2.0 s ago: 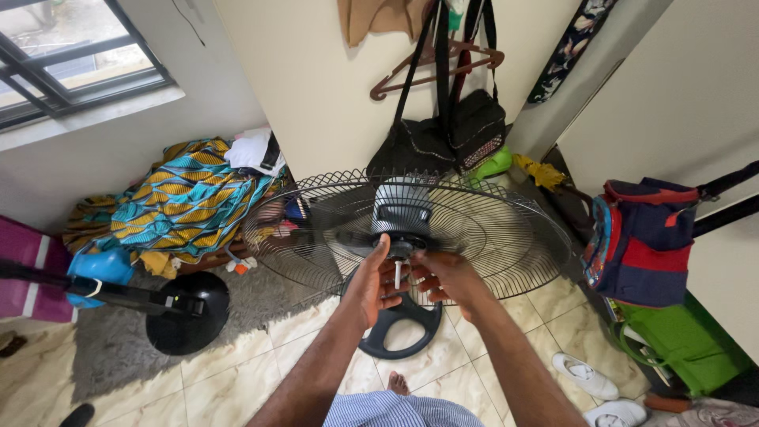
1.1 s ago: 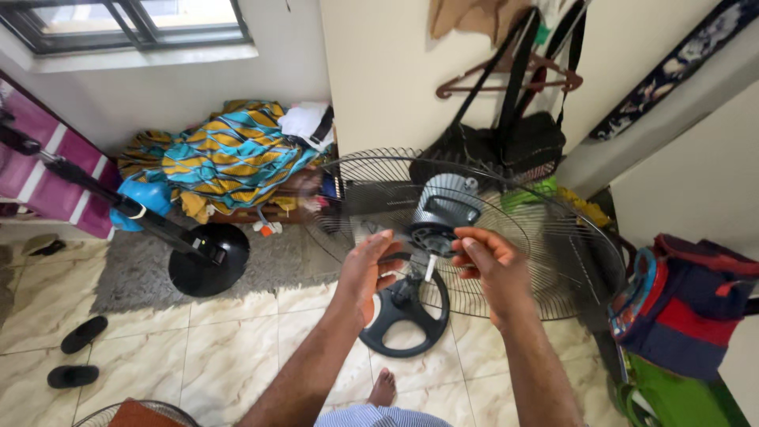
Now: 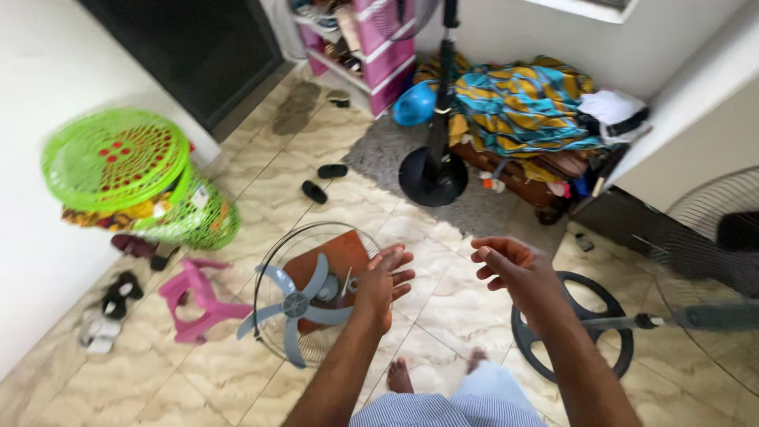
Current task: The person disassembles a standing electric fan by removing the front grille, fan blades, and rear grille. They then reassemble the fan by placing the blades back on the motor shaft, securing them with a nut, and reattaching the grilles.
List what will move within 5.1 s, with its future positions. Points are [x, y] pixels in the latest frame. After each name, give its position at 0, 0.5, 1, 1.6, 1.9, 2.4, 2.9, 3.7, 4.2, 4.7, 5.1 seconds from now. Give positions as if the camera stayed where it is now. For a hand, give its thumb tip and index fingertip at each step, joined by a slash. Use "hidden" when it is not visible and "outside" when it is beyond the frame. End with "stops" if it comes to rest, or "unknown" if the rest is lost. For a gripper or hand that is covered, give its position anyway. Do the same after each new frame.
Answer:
grey five-blade fan propeller: [295, 305] [295, 305] [295, 305] [295, 305] [295, 305] [295, 305] [310, 288] [339, 279] [344, 273] [350, 265] [340, 270]
thin black grille rim hoop: [315, 292] [315, 292] [315, 292] [315, 292] [315, 292] [315, 292] [315, 292] [335, 274] [338, 283] [345, 288] [347, 290]
left hand: [397, 254]/[402, 247] [351, 266]/[353, 262] [307, 309]/[311, 304] [301, 312]/[304, 312] [293, 307]/[297, 309] [292, 306]/[298, 308] [295, 317]/[300, 319] [315, 348]/[298, 336] [320, 347]/[311, 345] [323, 351]/[311, 345] [323, 349]/[310, 338]
right hand: [485, 249]/[476, 245] [426, 257]/[419, 253] [427, 279]/[419, 278] [384, 297]/[383, 298] [372, 318]/[373, 321] [353, 331]/[352, 326] [348, 318]/[350, 319] [373, 309]/[374, 307] [373, 306]/[372, 303] [369, 301]/[370, 292] [363, 300]/[359, 293]

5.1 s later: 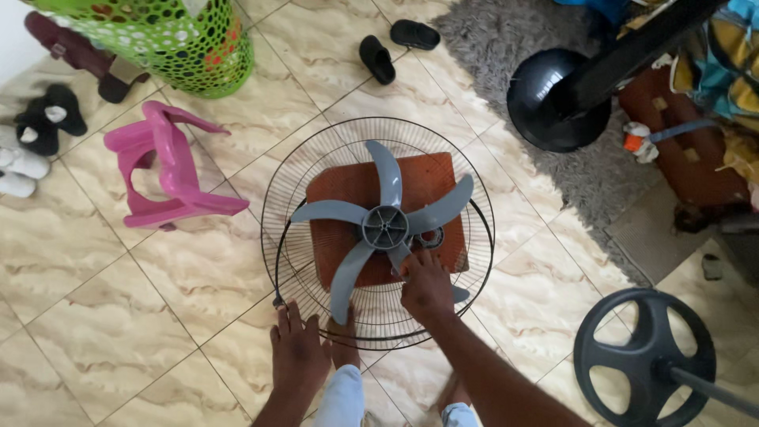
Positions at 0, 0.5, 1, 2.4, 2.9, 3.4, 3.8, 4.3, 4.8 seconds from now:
grey five-blade fan propeller: [384, 227] [349, 234] [349, 234] [349, 234] [349, 234] [349, 234] [349, 234] [349, 234] hidden
grey plastic lock nut: [429, 236] [429, 236] hidden [434, 223] [440, 315] outside outside outside hidden
dark plastic washer ring: hidden hidden hidden [429, 226] [416, 306] [492, 390] outside outside outside
left hand: [329, 341]/[312, 314] [352, 317]/[335, 285] [371, 309]/[353, 283] [383, 294]/[366, 268] [411, 289]/[417, 285] [484, 365]/[496, 326] outside outside outside
right hand: [409, 286]/[406, 273] [427, 261]/[430, 244] [417, 218]/[439, 211] [437, 225]/[450, 224] [439, 302]/[439, 292] [555, 412]/[561, 379] outside outside outside

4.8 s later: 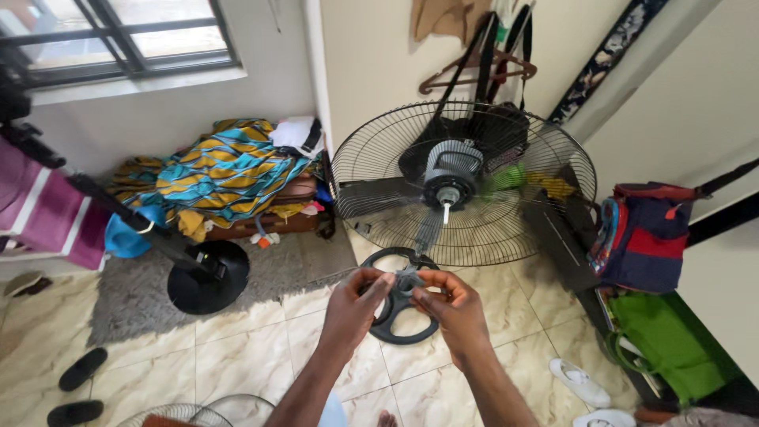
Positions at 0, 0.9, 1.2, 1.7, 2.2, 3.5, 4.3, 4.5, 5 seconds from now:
grey plastic lock nut: [408, 279] [423, 228] [436, 226] [434, 221] [437, 204] [431, 235] [453, 250] [464, 240] [462, 219]
dark plastic washer ring: [385, 304] [396, 219] [413, 220] [414, 219] [414, 205] [420, 228] [427, 226] [433, 220] [436, 200]
left hand: [389, 278]/[390, 281] [408, 223]/[407, 214] [403, 223]/[406, 216] [413, 222]/[419, 214] [420, 208]/[420, 201] [417, 229]/[430, 221] [420, 223]/[422, 220] [421, 214]/[419, 228] [423, 192]/[421, 208]
right hand: [419, 292]/[420, 274] [420, 225]/[434, 233] [431, 229]/[448, 228] [421, 223]/[446, 221] [426, 208]/[448, 212] [448, 235]/[435, 230] [433, 238]/[439, 236] [446, 228]/[452, 225] [448, 209]/[454, 204]

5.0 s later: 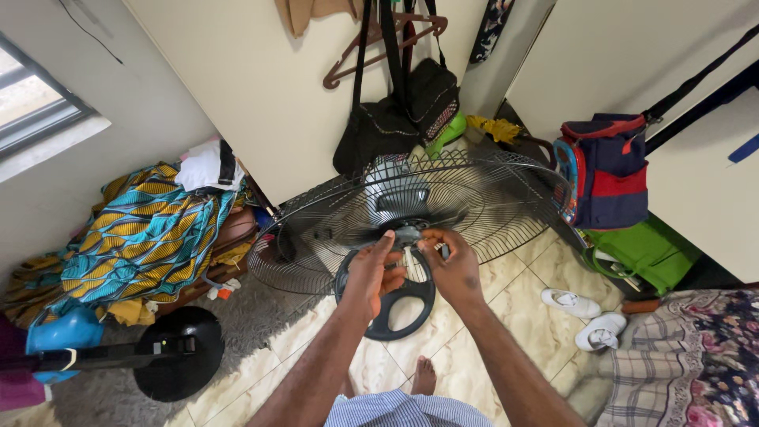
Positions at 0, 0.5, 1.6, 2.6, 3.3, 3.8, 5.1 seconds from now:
grey plastic lock nut: [442, 250] [437, 241] [423, 267] [415, 254] [410, 233] stops
left hand: [389, 234]/[391, 246] [388, 228]/[385, 237] [393, 225]/[401, 241] [402, 224]/[404, 245] stops
right hand: [423, 244]/[427, 235] [417, 230]/[425, 232] [416, 279]/[425, 258] [399, 263]/[425, 248] [392, 242]/[423, 234] stops

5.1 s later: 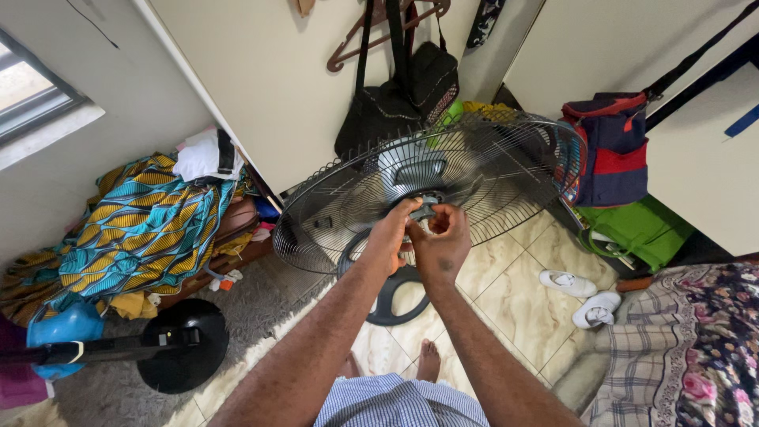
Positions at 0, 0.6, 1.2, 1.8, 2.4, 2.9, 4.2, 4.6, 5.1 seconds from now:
right hand: [409, 223]/[434, 211] [413, 224]/[423, 210] [406, 222]/[436, 209] [412, 225]/[428, 208] [407, 230]/[427, 207] [410, 218]/[432, 206] [418, 213]/[436, 210] [418, 211]/[438, 209] [440, 203]/[425, 219]

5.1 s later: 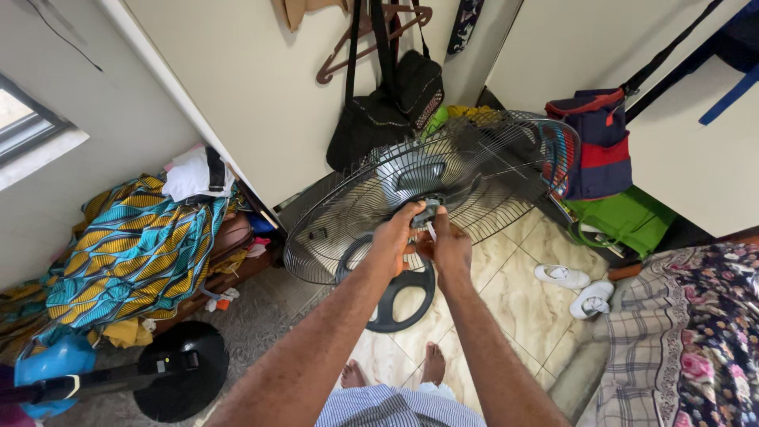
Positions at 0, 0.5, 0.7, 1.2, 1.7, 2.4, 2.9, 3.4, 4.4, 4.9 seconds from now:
right hand: [441, 209]/[426, 225] [418, 223]/[440, 225] [434, 212]/[418, 238] [448, 212]/[430, 233] [445, 221]/[427, 238] [449, 212]/[426, 232] [434, 217]/[432, 231] [441, 208]/[414, 235] [438, 212]/[408, 230] [442, 212]/[416, 225]

